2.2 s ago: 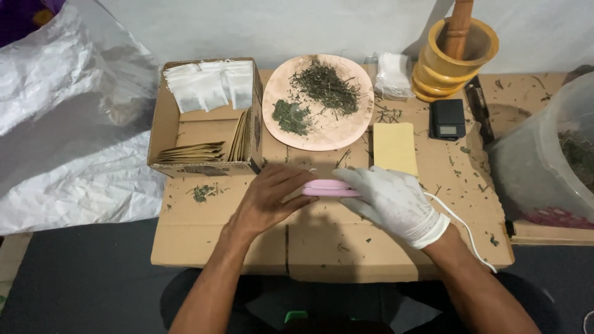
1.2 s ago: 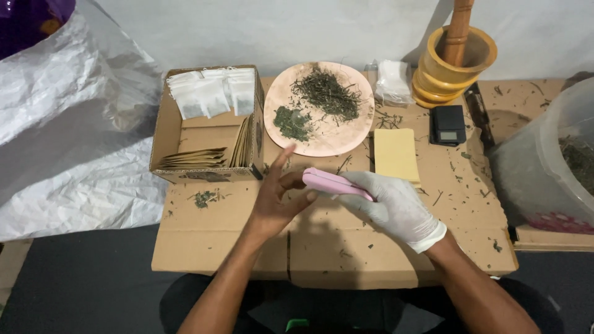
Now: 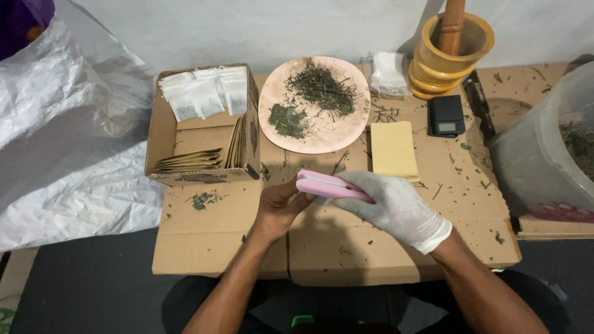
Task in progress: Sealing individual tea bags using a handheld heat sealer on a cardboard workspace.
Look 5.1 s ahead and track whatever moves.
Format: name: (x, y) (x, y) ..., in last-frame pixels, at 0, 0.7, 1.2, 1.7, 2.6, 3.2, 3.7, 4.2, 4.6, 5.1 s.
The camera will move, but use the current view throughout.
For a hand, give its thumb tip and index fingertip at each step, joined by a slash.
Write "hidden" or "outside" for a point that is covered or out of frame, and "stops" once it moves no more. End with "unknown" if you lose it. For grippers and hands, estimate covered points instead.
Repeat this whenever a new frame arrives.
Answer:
pink handheld heat sealer: (341, 187) (339, 189) (336, 188) (331, 189) (329, 191) (328, 192) (328, 194) (329, 196) (337, 188) (337, 184)
left hand: (310, 197)/(314, 185) (311, 197)/(316, 186) (301, 196)/(317, 177) (317, 190)/(319, 179) (325, 198)/(316, 180) (325, 196)/(315, 181) (317, 187)/(314, 183) (305, 179)/(311, 186) (323, 201)/(318, 191) (322, 197)/(318, 188)
right hand: (336, 208)/(336, 179) (335, 208)/(335, 180) (336, 201)/(335, 179) (333, 200)/(330, 183) (332, 199)/(327, 180) (332, 200)/(325, 180) (328, 202)/(325, 183) (323, 210)/(323, 188) (328, 206)/(330, 179) (338, 197)/(333, 190)

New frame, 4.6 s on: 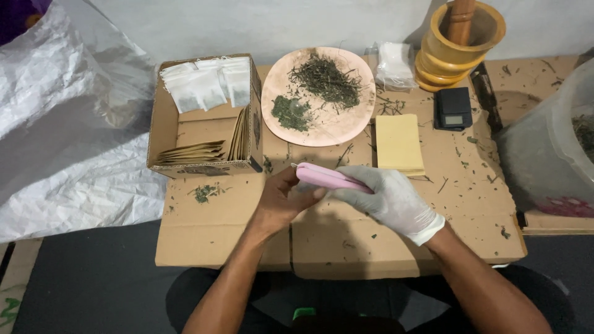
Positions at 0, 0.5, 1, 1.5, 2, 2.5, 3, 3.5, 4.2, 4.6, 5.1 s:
left hand: (325, 194)/(320, 184) (324, 190)/(320, 181) (325, 188)/(323, 181) (320, 184)/(316, 180) stops
right hand: (330, 199)/(332, 172) (340, 190)/(336, 183) (340, 191)/(336, 186) (342, 187)/(335, 179) (343, 188)/(338, 186) (341, 188)/(334, 181) (345, 189)/(337, 180) (346, 189)/(337, 179) (347, 185)/(339, 180) (345, 188)/(337, 185) (345, 187)/(339, 188)

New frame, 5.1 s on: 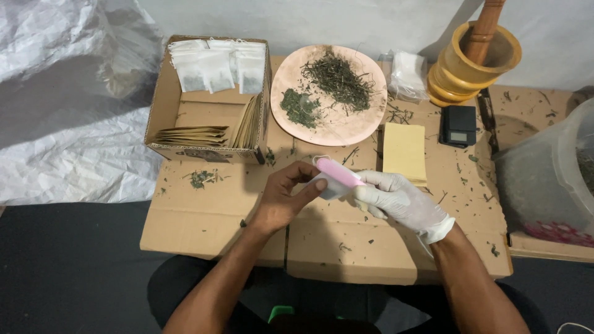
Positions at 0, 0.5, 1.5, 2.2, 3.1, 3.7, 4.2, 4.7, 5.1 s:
pink handheld heat sealer: (351, 179) (353, 180) (353, 182) (355, 184) (466, 184) (455, 187) (455, 188) hidden hidden
white tea bag with string: (328, 185) (329, 187) (331, 189) (331, 188) (318, 170) stops
left hand: (325, 185)/(323, 180) (325, 185)/(323, 181) (328, 186)/(327, 192) (326, 186)/(330, 186) (311, 180)/(316, 178) (310, 179)/(316, 173) (309, 178)/(314, 171) (306, 174)/(312, 172) (307, 173)/(310, 171)
right hand: (354, 191)/(346, 192) (352, 199)/(346, 184) (348, 198)/(346, 179) (349, 204)/(352, 175) (454, 195)/(480, 179) (442, 197)/(466, 185) (443, 195)/(469, 189) (400, 191)/(399, 146) (411, 195)/(406, 153)

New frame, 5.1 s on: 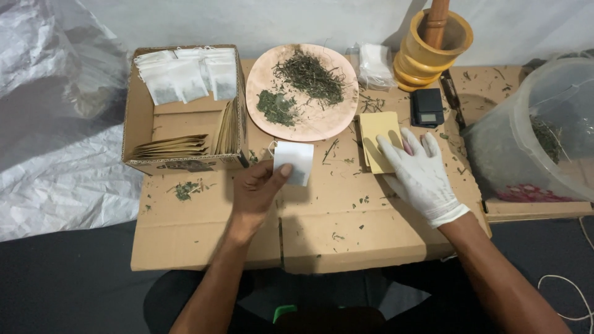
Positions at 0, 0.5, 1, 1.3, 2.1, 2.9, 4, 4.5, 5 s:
white tea bag with string: (293, 162) (302, 168) (328, 189) (330, 196) (325, 195) (353, 146) hidden hidden hidden
tan paper envelope: (382, 142) (381, 139) (350, 175) (333, 194) (325, 197) (296, 186) (324, 177) (319, 181) (318, 196)
left hand: (287, 168)/(290, 166) (296, 176)/(297, 173) (321, 201)/(323, 191) (320, 203)/(324, 195) (318, 202)/(320, 197) (270, 154)/(280, 168) (325, 185)/(314, 182) (315, 179)/(310, 185) (321, 189)/(317, 188)
right hand: (388, 178)/(379, 139) (406, 157)/(396, 118) (360, 177)/(352, 130) (345, 185)/(332, 139) (331, 189)/(315, 138) (368, 146)/(366, 136) (329, 186)/(345, 190) (327, 198)/(341, 198) (319, 201)/(326, 185)

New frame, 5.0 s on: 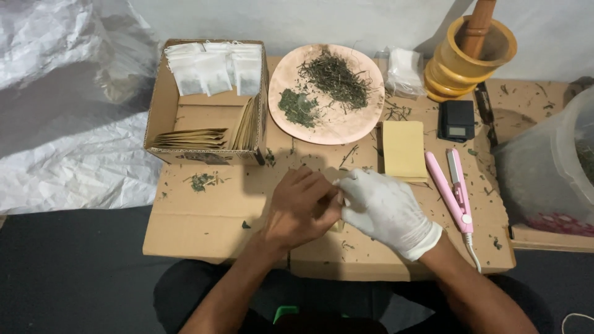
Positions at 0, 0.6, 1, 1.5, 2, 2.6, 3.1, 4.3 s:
white tea bag with string: hidden hidden hidden hidden hidden hidden (392, 178) (363, 178)
tan paper envelope: (336, 204) (341, 205) (339, 209) (344, 214) (342, 216) (342, 213) (330, 199) (332, 196)
left hand: (340, 197)/(336, 196) (350, 226)/(349, 178) (346, 228)/(353, 186) (358, 245)/(358, 186) (357, 244)/(354, 193) (364, 237)/(356, 196) (349, 221)/(336, 169) (351, 221)/(334, 164)
right hand: (336, 208)/(345, 192) (347, 207)/(351, 201) (337, 216)/(337, 217) (348, 216)/(342, 209) (348, 212)/(339, 197) (342, 212)/(328, 184) (397, 174)/(392, 158) (363, 181)/(359, 170)

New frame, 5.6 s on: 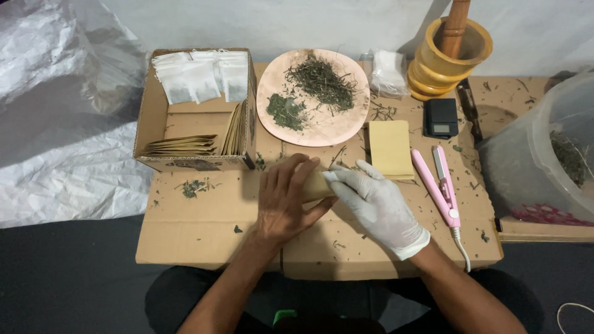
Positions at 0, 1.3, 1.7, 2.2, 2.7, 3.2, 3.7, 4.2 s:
tan paper envelope: (314, 186) (308, 166) (295, 176) (294, 176) (295, 176) stops
left hand: (336, 196)/(319, 157) (245, 160)/(277, 136) (252, 150)/(278, 130) (245, 154)/(278, 132) (269, 154)/(292, 134) (274, 158)/(296, 137) (280, 159)/(302, 140) (281, 159)/(305, 144)
right hand: (331, 188)/(328, 176) (332, 202)/(328, 198) (311, 201)/(307, 198) (303, 218)/(305, 193) (313, 206)/(300, 178) (322, 198)/(314, 190) (314, 200)/(315, 196) (318, 195)/(317, 185)

